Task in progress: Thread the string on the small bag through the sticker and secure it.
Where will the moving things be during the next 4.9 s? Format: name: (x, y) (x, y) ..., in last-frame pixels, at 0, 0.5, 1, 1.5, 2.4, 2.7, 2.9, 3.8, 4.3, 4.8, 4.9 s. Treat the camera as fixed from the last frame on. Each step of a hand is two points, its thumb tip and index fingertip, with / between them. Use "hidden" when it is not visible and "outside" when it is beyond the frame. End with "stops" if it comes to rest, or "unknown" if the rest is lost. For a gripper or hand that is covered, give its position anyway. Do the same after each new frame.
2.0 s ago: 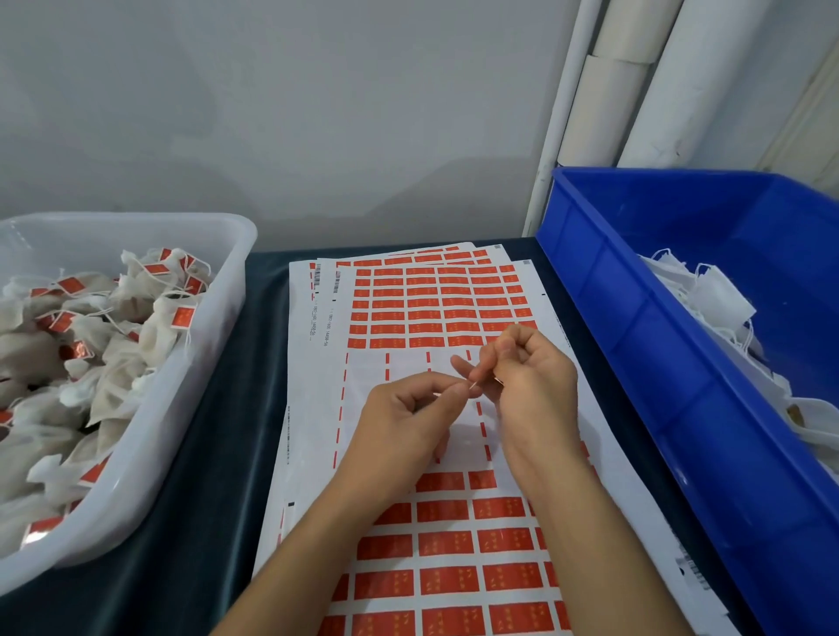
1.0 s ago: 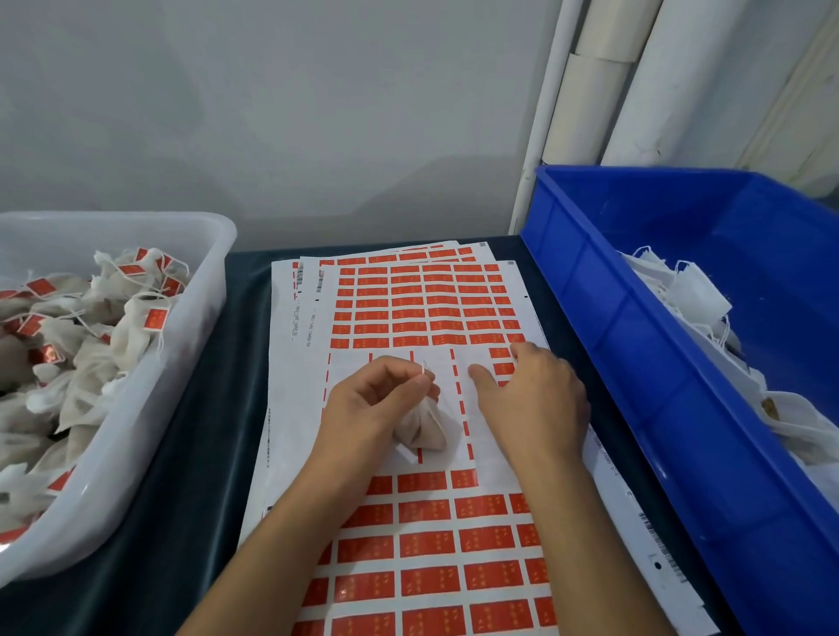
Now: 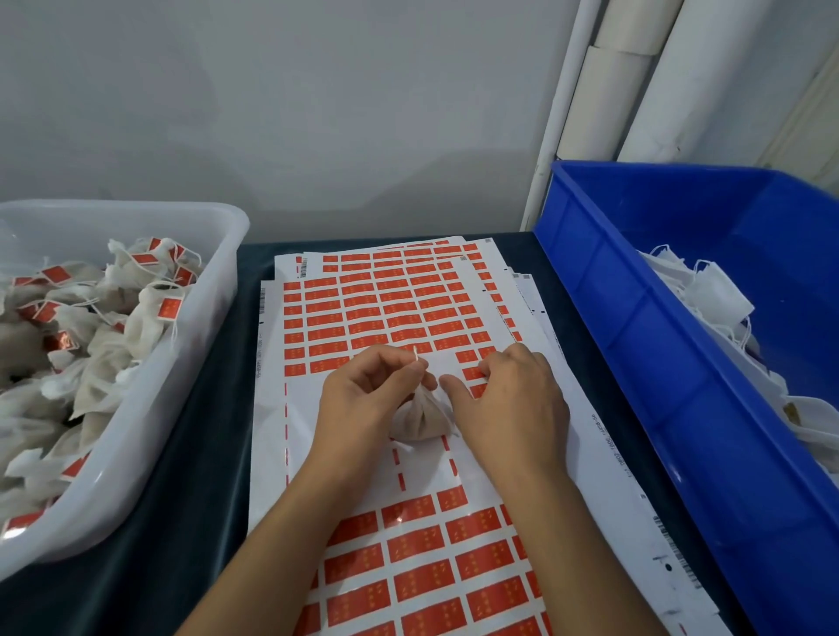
small white drawstring bag: (419, 417) (422, 419) (423, 417) (421, 419) (424, 417) (420, 410) (421, 409) (403, 416) (401, 424) stops
red sticker: hidden hidden hidden hidden hidden hidden hidden (470, 330) (463, 319) (433, 342) (432, 342)
sheet of red stickers: (399, 401) (398, 401) (399, 401) (399, 400) (399, 401) (399, 399) (400, 398) (419, 403) stops
left hand: (419, 362)/(430, 371) (421, 362)/(433, 372) (421, 363)/(433, 373) (420, 364)/(432, 374) (419, 361)/(430, 369) (410, 353)/(415, 362) (415, 350)/(418, 363) (401, 346)/(414, 359) (403, 353)/(415, 367) (407, 354)/(419, 365) (407, 354)/(421, 364)
right hand: (441, 369)/(483, 350) (446, 368)/(481, 352) (458, 361)/(478, 356) (463, 358)/(480, 357) (482, 349)/(504, 339) (507, 336)/(526, 337) (511, 323)/(522, 324) (487, 320)/(478, 326) (460, 334)/(466, 312) (432, 346)/(428, 342) (432, 348)/(426, 343)

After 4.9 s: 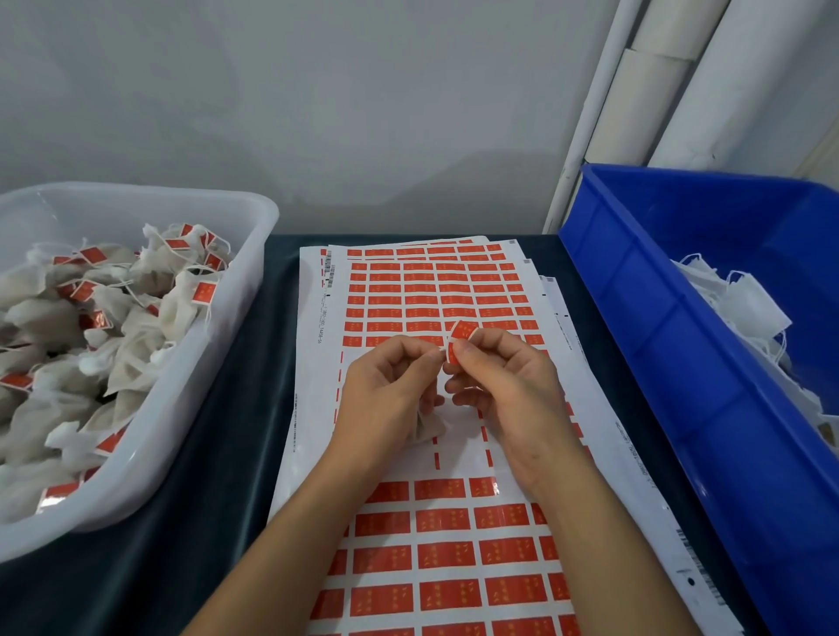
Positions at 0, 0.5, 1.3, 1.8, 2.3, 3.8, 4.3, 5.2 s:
red sticker: (459, 340) (456, 343) (451, 346) (447, 345) (434, 345) (440, 347) (458, 354) (450, 358)
left hand: (432, 351)/(446, 361) (431, 347)/(448, 359) (428, 348)/(447, 359) (437, 349)/(448, 360) (422, 343)/(435, 358) (436, 348)/(445, 365) (454, 360)/(440, 348) (453, 361)/(450, 347)
right hand: (458, 345)/(453, 340) (456, 348)/(450, 342) (454, 349)/(453, 342) (452, 350)/(453, 345) (473, 336)/(461, 316) (453, 346)/(442, 348) (466, 350)/(459, 353) (467, 347)/(465, 343)

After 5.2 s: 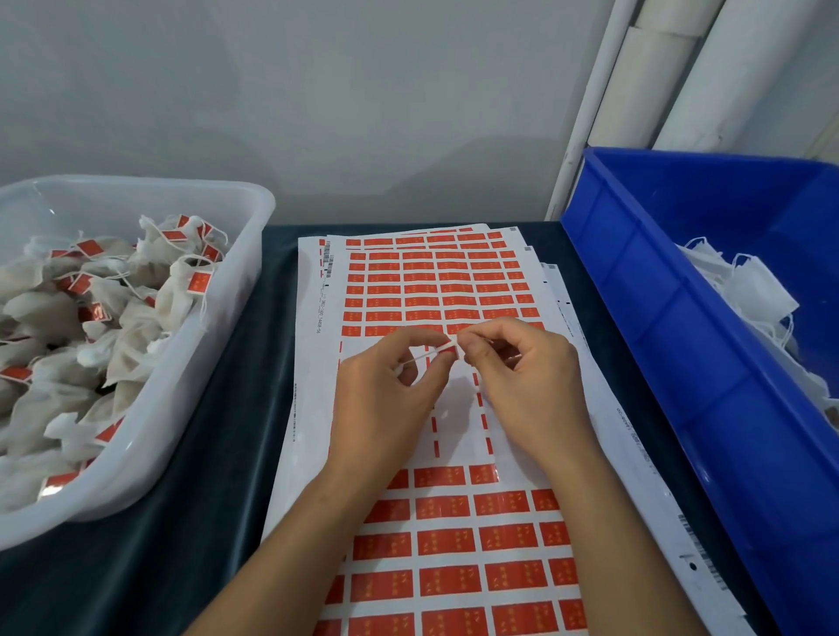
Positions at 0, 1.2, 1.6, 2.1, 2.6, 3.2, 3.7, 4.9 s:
small white drawstring bag: (422, 407) (407, 422) (408, 423) (407, 425) (407, 425) (408, 422) (410, 422) (415, 422)
red sticker: (448, 346) (452, 360) (452, 360) (452, 360) (451, 360) (447, 358) (454, 361) (452, 368)
left hand: (452, 349)/(448, 335) (441, 343)/(450, 360) (440, 344)/(452, 361) (441, 344)/(450, 363) (441, 344)/(449, 363) (436, 340)/(443, 364) (437, 345)/(446, 365) (437, 349)/(449, 361)
right hand: (466, 335)/(464, 331) (469, 327)/(466, 332) (469, 329)/(465, 332) (468, 328)/(465, 329) (467, 328)/(464, 332) (449, 359)/(440, 374) (466, 349)/(446, 358) (453, 347)/(446, 355)

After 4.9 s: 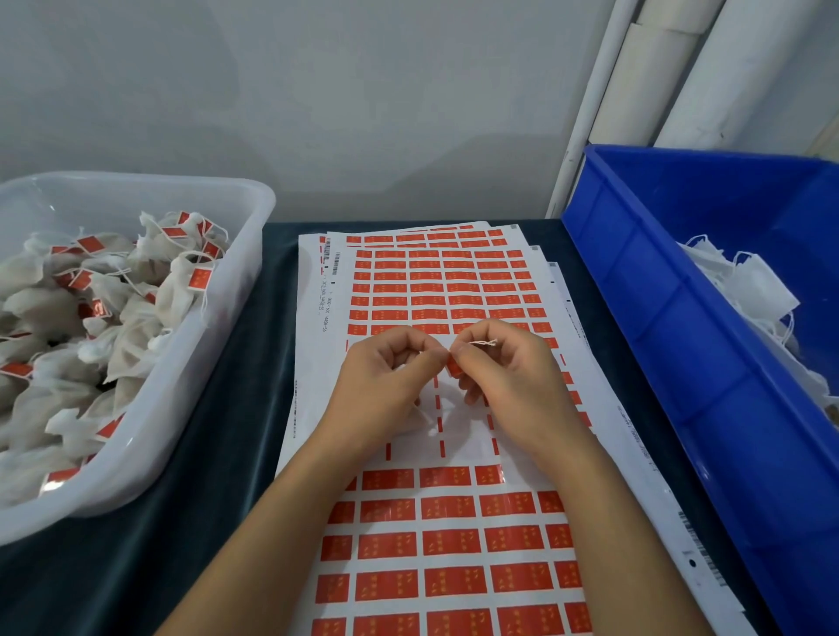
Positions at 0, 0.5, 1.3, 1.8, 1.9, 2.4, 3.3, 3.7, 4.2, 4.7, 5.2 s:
red sticker: (452, 365) (451, 368) (452, 362) (450, 362) (448, 362) (445, 364) (448, 354) (449, 350) (448, 348) (449, 344) (450, 362)
right hand: (454, 344)/(446, 352) (451, 346)/(443, 356) (453, 344)/(448, 354) (452, 346)/(446, 354) (451, 345)/(445, 353) (448, 349)/(442, 357) (448, 344)/(444, 354) (437, 353)/(437, 370) (436, 351)/(429, 361) (453, 340)/(446, 348) (452, 345)/(444, 350)

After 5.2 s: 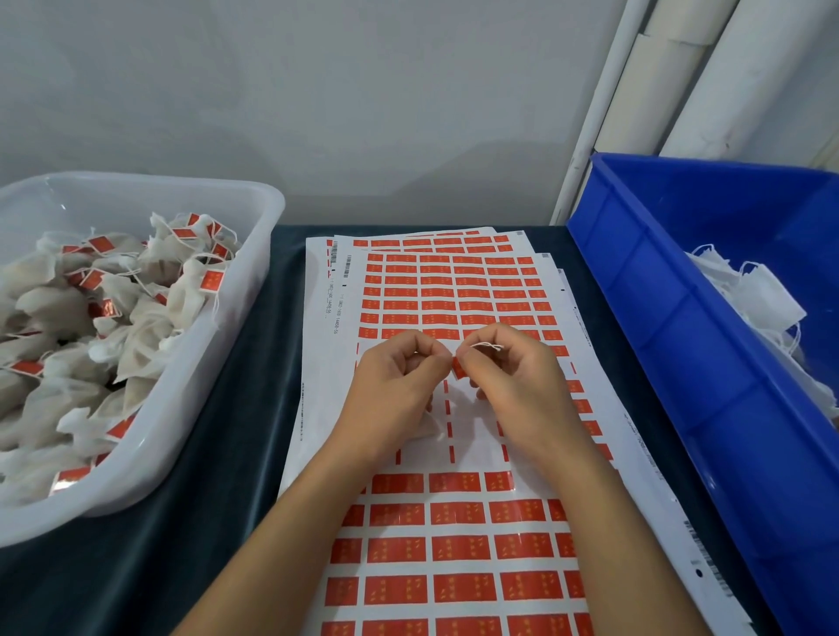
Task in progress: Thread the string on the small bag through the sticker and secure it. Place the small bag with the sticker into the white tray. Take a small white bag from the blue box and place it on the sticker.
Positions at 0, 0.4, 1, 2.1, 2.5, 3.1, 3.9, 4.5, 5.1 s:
small white drawstring bag: (426, 425) (427, 425) (437, 411) (109, 330) hidden hidden hidden hidden hidden
red sticker: (458, 367) (461, 369) (466, 342) hidden hidden hidden hidden hidden hidden
small white drawstring bag: hidden hidden hidden hidden hidden hidden hidden (759, 249) (502, 317)
left hand: (442, 351)/(453, 365) (448, 351)/(457, 363) (454, 350)/(459, 359) (122, 310)/(145, 304) (203, 321)/(194, 280) (491, 387)/(482, 352) (526, 384)/(517, 349) (512, 370)/(515, 349) (482, 328)/(457, 288)
right hand: (459, 350)/(452, 355) (462, 346)/(457, 353) (471, 335)/(473, 337) (112, 298)/(106, 304) (176, 260)/(166, 272) (471, 360)/(459, 372) (749, 291)/(800, 245) (802, 253)/(811, 247) (517, 267)/(509, 270)

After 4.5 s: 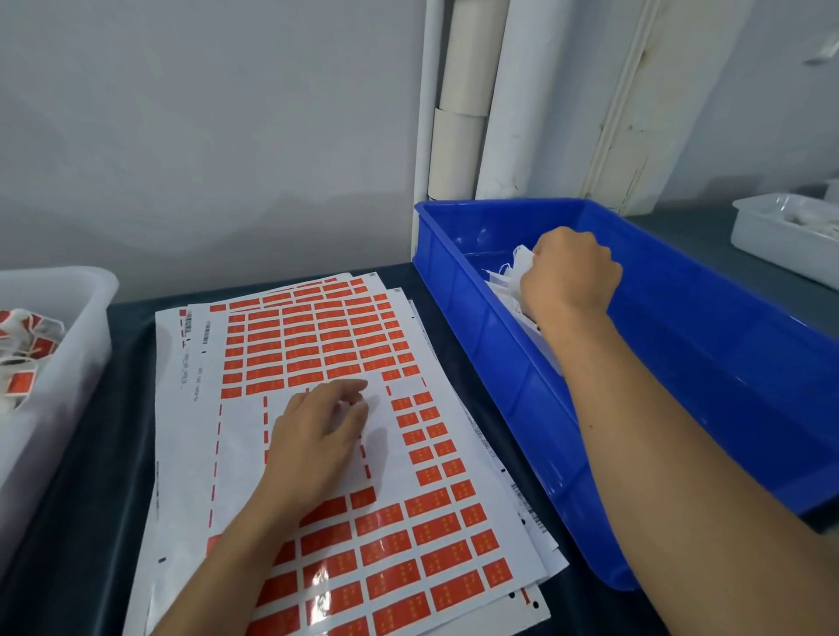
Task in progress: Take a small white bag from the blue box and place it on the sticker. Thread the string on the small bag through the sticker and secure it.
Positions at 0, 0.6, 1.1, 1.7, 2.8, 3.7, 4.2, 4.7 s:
small white drawstring bag: (523, 269) (338, 357) (313, 385) (323, 397) (331, 438) (318, 415) (342, 409) (268, 387)
left hand: (363, 400)/(365, 381) (318, 371)/(297, 339) (294, 379)/(302, 384) (308, 388)/(321, 391) (319, 389)/(323, 418) (316, 378)/(325, 382) (342, 399)/(353, 426) (265, 360)/(284, 350)
right hand: (548, 268)/(550, 263) (341, 314)/(336, 317) (301, 375)/(310, 341) (298, 377)/(298, 369) (365, 338)/(356, 350) (375, 326)/(357, 330) (389, 322)/(372, 324) (307, 366)/(311, 375)

